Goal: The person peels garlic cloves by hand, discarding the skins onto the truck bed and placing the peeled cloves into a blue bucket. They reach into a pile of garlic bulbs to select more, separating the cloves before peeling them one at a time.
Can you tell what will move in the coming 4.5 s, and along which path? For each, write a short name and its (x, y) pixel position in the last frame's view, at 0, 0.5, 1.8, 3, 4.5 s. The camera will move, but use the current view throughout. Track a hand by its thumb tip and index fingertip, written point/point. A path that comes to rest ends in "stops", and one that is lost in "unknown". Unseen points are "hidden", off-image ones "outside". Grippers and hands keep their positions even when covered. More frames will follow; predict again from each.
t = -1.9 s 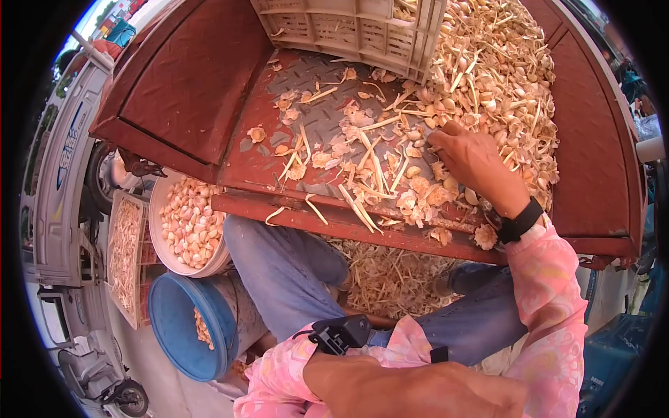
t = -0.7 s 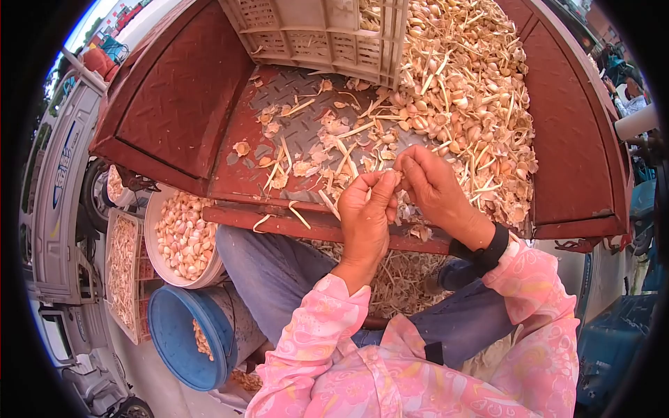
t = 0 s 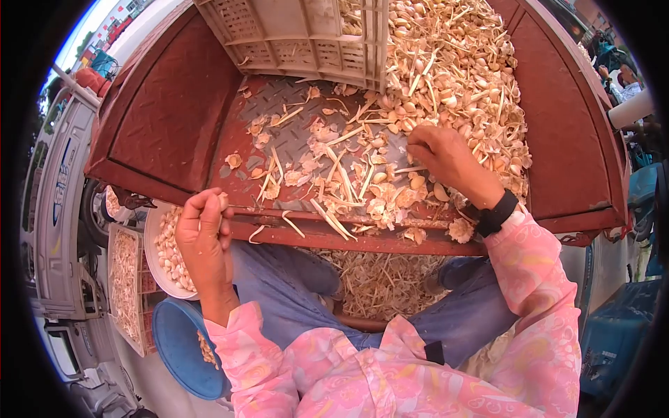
small garlic clove: hidden hidden (383, 172) (232, 403) hidden
left hand: (213, 196)/(216, 191) (251, 213)/(247, 195) (376, 173)/(381, 169) (225, 405)/(227, 402) (414, 189)/(429, 189)
right hand: (415, 148)/(420, 146) (400, 158)/(404, 163) (388, 183)/(380, 163) (425, 157)/(419, 151) (451, 179)/(445, 166)

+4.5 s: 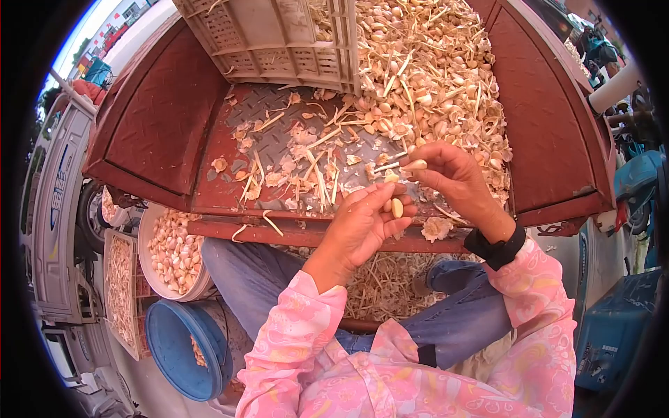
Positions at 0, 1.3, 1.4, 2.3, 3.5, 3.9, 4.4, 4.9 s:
plump pale garlic clove: (415, 165) (403, 264) (398, 258) (346, 205) (332, 154) (307, 162) (315, 168) (308, 164)
handful of yellowish garlic cloves: (395, 207) (376, 268) hidden hidden (337, 181) (309, 195) hidden hidden
bent garlic stalk: hidden hidden hidden hidden hidden hidden (314, 203) (303, 214)
left hand: (384, 183)/(400, 184) (396, 260)/(408, 232) (423, 392)/(454, 375) (333, 216)/(356, 194) (320, 155)/(334, 150) (295, 166)/(308, 160) (307, 173)/(317, 169) (295, 170)/(312, 160)
right hand: (419, 171)/(414, 159) (403, 172)/(404, 164) (395, 183)/(395, 175) (380, 123)/(379, 116) (361, 116)/(361, 113) (373, 133)/(361, 127) (348, 208)/(340, 189) (370, 201)/(385, 198)

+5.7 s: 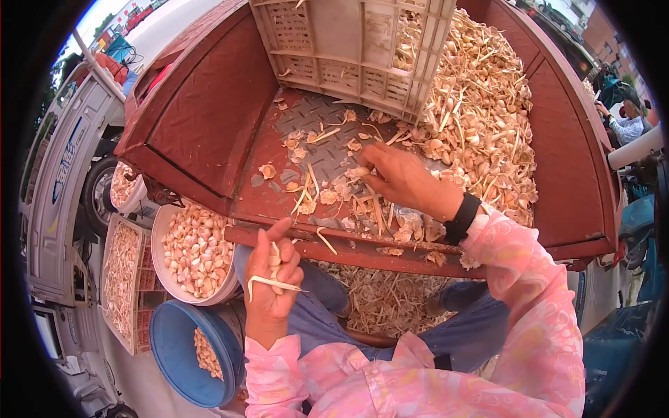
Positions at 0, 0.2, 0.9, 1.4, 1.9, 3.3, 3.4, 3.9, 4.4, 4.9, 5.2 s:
handful of yellowish garlic cloves: (275, 261) (381, 229) (362, 241) (374, 233) (271, 278) hidden hidden hidden hidden hidden hidden
bent garlic stalk: (269, 282) (365, 244) (350, 246) (363, 238) (266, 303) hidden hidden hidden hidden hidden hidden
garlic clove: hidden hidden hidden hidden hidden hidden hidden hidden hidden (432, 201) (415, 204)
left hand: (254, 233)/(282, 221) (368, 204)/(393, 212) (369, 214)/(380, 206) (376, 203)/(391, 202) (259, 259)/(277, 245) (224, 413)/(230, 411) (220, 410)/(225, 402) (365, 227)/(364, 217) (437, 199)/(438, 192) (439, 207)/(437, 197) (424, 206)/(418, 202)
right hand: (369, 176)/(368, 169) (401, 202)/(401, 192) (467, 171)/(461, 158) (414, 193)/(409, 185) (421, 180)/(416, 174) (450, 180)/(445, 167) (454, 190)/(452, 181) (452, 200)/(451, 191) (474, 193)/(474, 188) (457, 207)/(455, 201) (455, 207)/(455, 200)

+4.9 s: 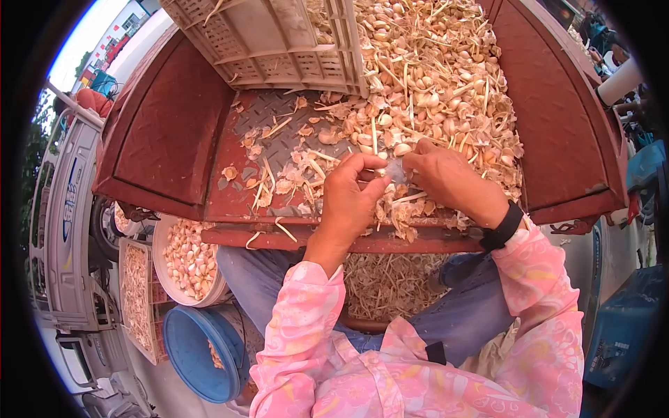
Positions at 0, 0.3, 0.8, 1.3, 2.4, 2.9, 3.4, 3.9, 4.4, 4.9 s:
garlic clove: (380, 172) (358, 179) (358, 176) (357, 173) hidden hidden hidden hidden hidden hidden
left hand: (389, 178)/(385, 168) (368, 180)/(361, 176) (362, 178)/(360, 165) (360, 173)/(365, 166) (177, 236)/(177, 229) (359, 182)/(360, 173) (345, 193)/(351, 182) (360, 184)/(349, 173) (365, 184)/(358, 171) (355, 174)/(364, 178)
right hand: (418, 174)/(415, 168) (416, 175)/(415, 167) (381, 171)/(379, 167) (370, 180)/(365, 169) (343, 165)/(333, 159) (358, 174)/(360, 171) (368, 174)/(367, 174) (395, 166)/(394, 162) (394, 172)/(389, 165) (390, 177)/(387, 170)

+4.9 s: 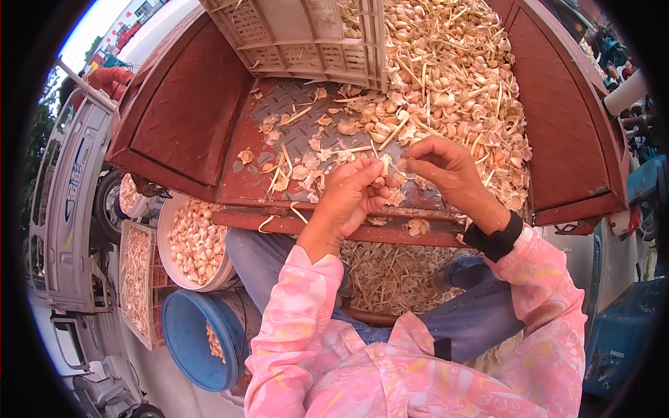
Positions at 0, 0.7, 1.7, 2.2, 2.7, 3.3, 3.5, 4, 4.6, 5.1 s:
garlic clove: (385, 164) (183, 239) hidden hidden hidden hidden hidden hidden hidden hidden
garlic clove: hidden hidden (391, 184) (405, 199) (397, 225) (374, 293) (357, 335) hidden hidden hidden
pointed garlic clove: hidden hidden hidden hidden hidden (443, 160) (461, 160) hidden hidden (500, 216)
white garlic clove: hidden hidden hidden hidden hidden hidden hidden hidden (433, 139) (395, 164)
left hand: (376, 162)/(383, 166) (169, 229)/(175, 223) (385, 184)/(398, 181) (394, 190)/(403, 195) (459, 385)/(467, 386) outside (332, 318)/(367, 311) (224, 201)/(225, 191) (444, 161)/(440, 152) (384, 154)/(399, 150)
right hand: (409, 166)/(407, 160) (423, 145)/(421, 144) (400, 189)/(397, 179) (419, 151)/(426, 162) (430, 172)/(433, 166) (448, 151)/(446, 150) (469, 156)/(464, 147) (555, 375)/(557, 374) (591, 350)/(593, 353) (504, 229)/(509, 203)

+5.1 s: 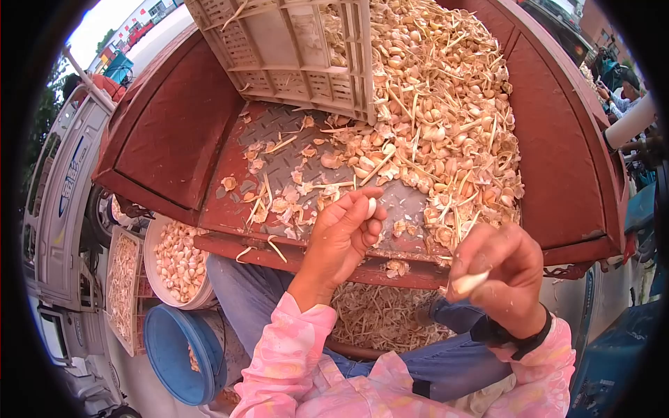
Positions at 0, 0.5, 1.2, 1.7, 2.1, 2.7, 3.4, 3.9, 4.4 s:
pointed garlic clove: (469, 282) (360, 230) hidden hidden hidden hidden hidden hidden hidden
white garlic clove: (371, 207) (273, 227) (185, 245) hidden hidden hidden hidden hidden hidden
garlic clove: hidden hidden hidden (416, 184) (428, 183) (378, 218) hidden hidden hidden
left hand: (359, 197)/(377, 192) (343, 220)/(369, 218) (175, 241)/(180, 229) (392, 189)/(389, 182) (390, 204)/(383, 196) (366, 201)/(373, 211) outside outside (172, 254)/(173, 247)
right hand: (473, 297)/(482, 269) (417, 206)/(417, 199) (414, 193)/(413, 178) (424, 180)/(412, 175) (436, 176)/(427, 173) (400, 202)/(397, 203) (393, 205)/(396, 200) (400, 216)/(403, 207) (391, 220)/(391, 215)

